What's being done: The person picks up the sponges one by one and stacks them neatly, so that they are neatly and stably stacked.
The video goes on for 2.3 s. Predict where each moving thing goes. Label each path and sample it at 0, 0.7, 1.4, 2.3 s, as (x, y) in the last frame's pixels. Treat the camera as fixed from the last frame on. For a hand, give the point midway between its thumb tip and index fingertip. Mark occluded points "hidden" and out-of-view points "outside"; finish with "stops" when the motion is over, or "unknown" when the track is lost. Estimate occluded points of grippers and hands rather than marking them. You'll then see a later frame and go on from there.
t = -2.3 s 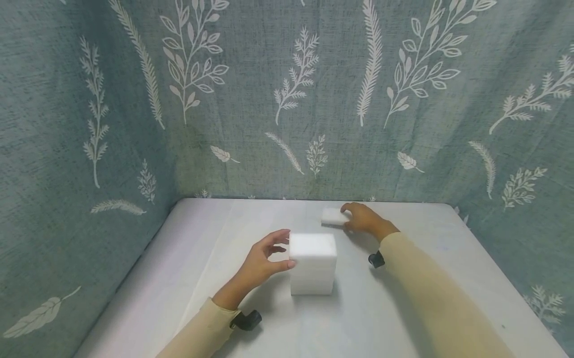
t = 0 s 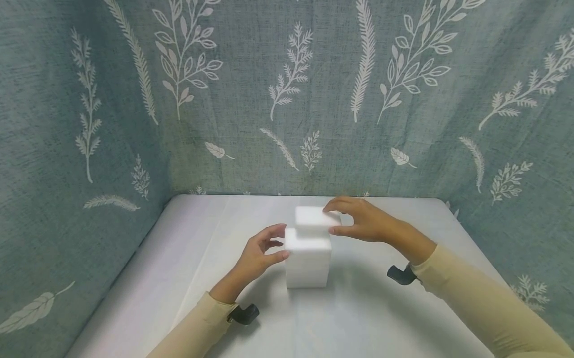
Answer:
white rectangular sponge: (317, 219) (309, 231) (307, 235) (308, 236)
right hand: (318, 222) (310, 232) (309, 237) (310, 240)

